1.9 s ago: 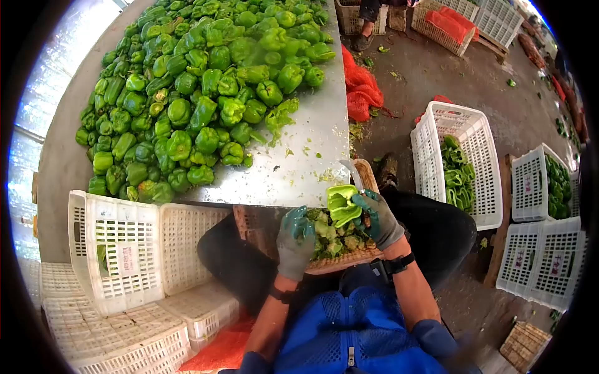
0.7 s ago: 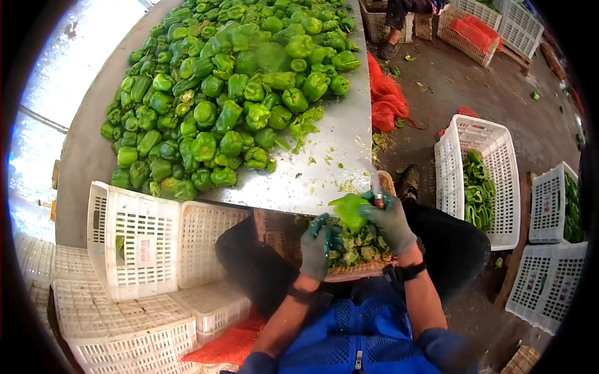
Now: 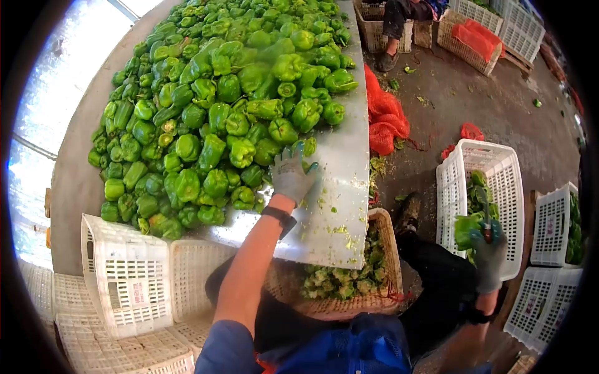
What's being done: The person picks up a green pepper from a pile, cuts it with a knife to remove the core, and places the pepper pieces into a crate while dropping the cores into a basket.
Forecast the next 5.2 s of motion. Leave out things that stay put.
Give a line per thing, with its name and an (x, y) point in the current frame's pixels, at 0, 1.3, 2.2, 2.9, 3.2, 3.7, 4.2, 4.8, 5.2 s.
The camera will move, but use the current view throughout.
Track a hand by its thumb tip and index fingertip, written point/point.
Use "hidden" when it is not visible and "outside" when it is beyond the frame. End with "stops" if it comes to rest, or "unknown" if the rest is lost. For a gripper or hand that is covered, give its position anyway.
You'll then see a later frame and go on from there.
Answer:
curved knife: (486, 217) (423, 266) (314, 253) (306, 238) (306, 236) (307, 232) (316, 222) (318, 260) (318, 283)
green bell pepper: hidden hidden (298, 233) (295, 232) (295, 228) (298, 230) (284, 250) (289, 267) (298, 279)
dark green bell pepper: hidden (241, 195) (231, 233) stops
left hand: (316, 164)/(297, 142) (252, 192)/(226, 192) (288, 234)/(280, 225) (285, 237)/(276, 229) (292, 230)/(287, 229) (294, 239)/(296, 226) (277, 252)/(286, 238) (272, 261)/(296, 255) (313, 288)/(297, 265)
right hand: (477, 231)/(482, 226) (420, 281)/(423, 277) (311, 256)/(315, 243) (308, 248)/(316, 232) (301, 249)/(313, 239) (308, 252)/(312, 250) (318, 242)/(314, 243) (320, 275)/(318, 273) (331, 295)/(339, 290)

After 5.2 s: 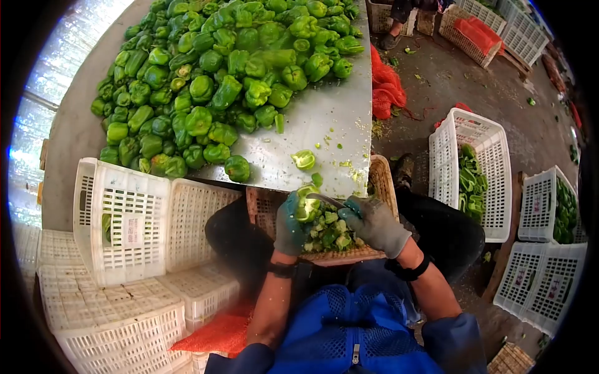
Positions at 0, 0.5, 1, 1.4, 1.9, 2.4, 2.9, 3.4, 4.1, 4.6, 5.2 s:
curved knife: (329, 201) (340, 224) (337, 236) (331, 254) (339, 199) (345, 196) (392, 183) (394, 192) (400, 201) (389, 194) (377, 193)
green bell pepper: (307, 203) (318, 208) (325, 219) (331, 213) (341, 215) (349, 212) (362, 221) (322, 183) (477, 185) hidden hidden
light green pepper half: (304, 160) (304, 160) (304, 160) (304, 160) (304, 160) (304, 160) (304, 160) (304, 160) (304, 160) (313, 171) (356, 206)
left hand: (322, 211)/(306, 190) (313, 204)/(314, 193) (334, 221)/(330, 203) (340, 219)/(333, 199) (335, 212)/(337, 203) (349, 217)/(351, 208) (356, 224)/(360, 211) (327, 194)/(317, 171) (389, 170)/(383, 142) (313, 164)/(314, 160) (336, 200)/(349, 190)
right hand: (343, 212)/(349, 210) (347, 235)/(353, 227) (350, 252)/(347, 259) (350, 258)/(348, 264) (348, 218)/(355, 199) (358, 213)/(361, 203) (379, 201)/(377, 195) (388, 207)/(388, 210) (394, 213)/(394, 211) (382, 211)/(380, 206) (367, 213)/(364, 208)

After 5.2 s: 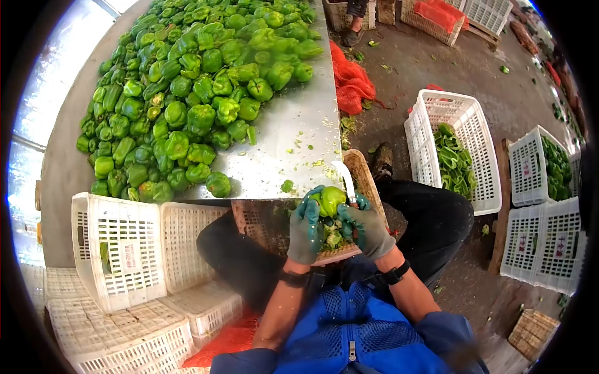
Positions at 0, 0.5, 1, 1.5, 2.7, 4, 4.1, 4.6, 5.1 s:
curved knife: (348, 184) (338, 207) (335, 199) (347, 195) (333, 227) (488, 132) (490, 132) (346, 174) (315, 164)
light green pepper half: (330, 200) (324, 212) (330, 209) (341, 215) (334, 218) (459, 153) (459, 153) hidden hidden
dark green bell pepper: (218, 184) (218, 184) (218, 184) (218, 184) (218, 184) (224, 175) (227, 174) (293, 169) (295, 169)
left hand: (309, 198)/(322, 187) (314, 204)/(321, 189) (328, 216)/(330, 200) (345, 222)/(348, 199) (323, 216)/(333, 205) (233, 173)/(213, 168) (237, 171)/(216, 166) (296, 180)/(275, 162) (292, 181)/(278, 164)
right hand: (341, 205)/(338, 201) (338, 223)/(336, 207) (340, 216)/(343, 202) (352, 208)/(354, 203) (343, 234)/(340, 221) (475, 146)/(477, 142) (475, 147)/(476, 145) (344, 190)/(344, 184) (318, 180)/(321, 173)

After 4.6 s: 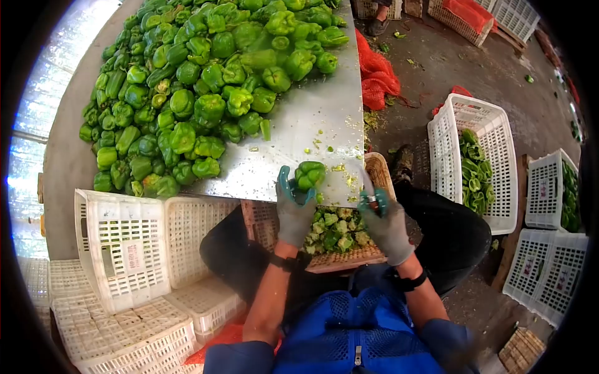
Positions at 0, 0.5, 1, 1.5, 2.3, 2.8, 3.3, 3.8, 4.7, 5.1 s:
curved knife: (368, 187) (335, 173) (339, 191) (337, 183) (334, 190) (333, 194) (337, 181) (321, 184) (337, 214) (360, 163)
dark green bell pepper: (310, 175) (310, 175) (320, 175) (322, 176) (325, 187) (322, 201) (304, 215) (302, 218) (322, 221) (338, 190)
green pepper half with core: hidden hidden hidden hidden hidden hidden (324, 169) (303, 165) (277, 176) (281, 173)
left hand: (313, 187)/(291, 166) (308, 188)/(294, 168) (318, 189)/(304, 173) (324, 187)/(312, 172) (329, 186)/(321, 178) (313, 198)/(316, 187) (289, 207)/(305, 192) (286, 208)/(305, 195) (319, 213)/(323, 200) (280, 180)/(265, 159)
right hand: (365, 205)/(366, 198) (337, 190)/(341, 183) (342, 197)/(344, 189) (336, 197)/(341, 185) (339, 213)/(344, 204) (336, 217)/(337, 217) (332, 193)/(333, 193) (320, 203)/(330, 199) (334, 227)/(342, 216) (351, 184)/(353, 177)

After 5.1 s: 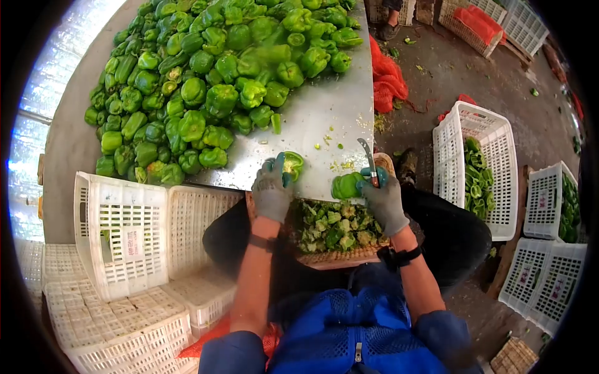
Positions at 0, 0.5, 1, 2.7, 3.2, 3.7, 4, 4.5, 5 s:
curved knife: (370, 161) (496, 158) (414, 181) (356, 264) (381, 255) (381, 230) (355, 244) (376, 234) (390, 213)
dark green bell pepper: (348, 185) (470, 174) hidden hidden hidden hidden hidden hidden hidden
green pepper half with core: (291, 166) (294, 159) (325, 207) (339, 237) (364, 262) (353, 251) (339, 240) (356, 249) (365, 226)
left hand: (289, 174)/(276, 151) (298, 166)/(285, 152) (316, 204)/(330, 201) (333, 226)/(336, 215) (341, 244)/(340, 221) (360, 246)/(363, 234) (353, 246)/(355, 230) (366, 256)/(369, 240) (358, 244)/(359, 234)
right hand: (360, 180)/(362, 174) (479, 174)/(483, 167) (406, 205)/(405, 194) (369, 269)/(374, 255) (380, 269)/(383, 253) (379, 254)/(383, 233) (370, 259)/(376, 247) (367, 255)/(368, 230) (375, 234)/(374, 220)

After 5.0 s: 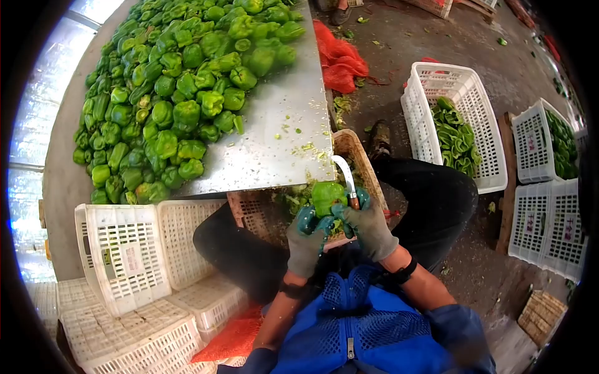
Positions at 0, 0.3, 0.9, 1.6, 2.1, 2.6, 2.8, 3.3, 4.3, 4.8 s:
curved knife: (349, 180) (349, 180) (331, 218) (354, 215) (357, 199) (351, 193) (347, 199) (325, 225) (311, 139) (419, 93)
green pepper half with core: (328, 198) (327, 202) (322, 205) (331, 216) (313, 213) (321, 209) (325, 209) (318, 195) (305, 167) (411, 112)
left hand: (326, 217)/(326, 207) (331, 222)/(331, 213) (323, 220)/(327, 218) (329, 229)/(334, 222) (311, 229)/(315, 217) (322, 229)/(327, 218) (325, 222)/(330, 209) (334, 228)/(331, 220) (303, 209)/(293, 198) (196, 128)/(169, 106)
right hand: (337, 203)/(336, 191) (337, 203)/(334, 197) (350, 227)/(351, 211) (354, 220)/(352, 204) (361, 214)/(363, 209) (337, 221)/(336, 203) (338, 226)/(336, 205) (334, 238)/(325, 221) (313, 163)/(306, 149) (411, 112)/(414, 103)

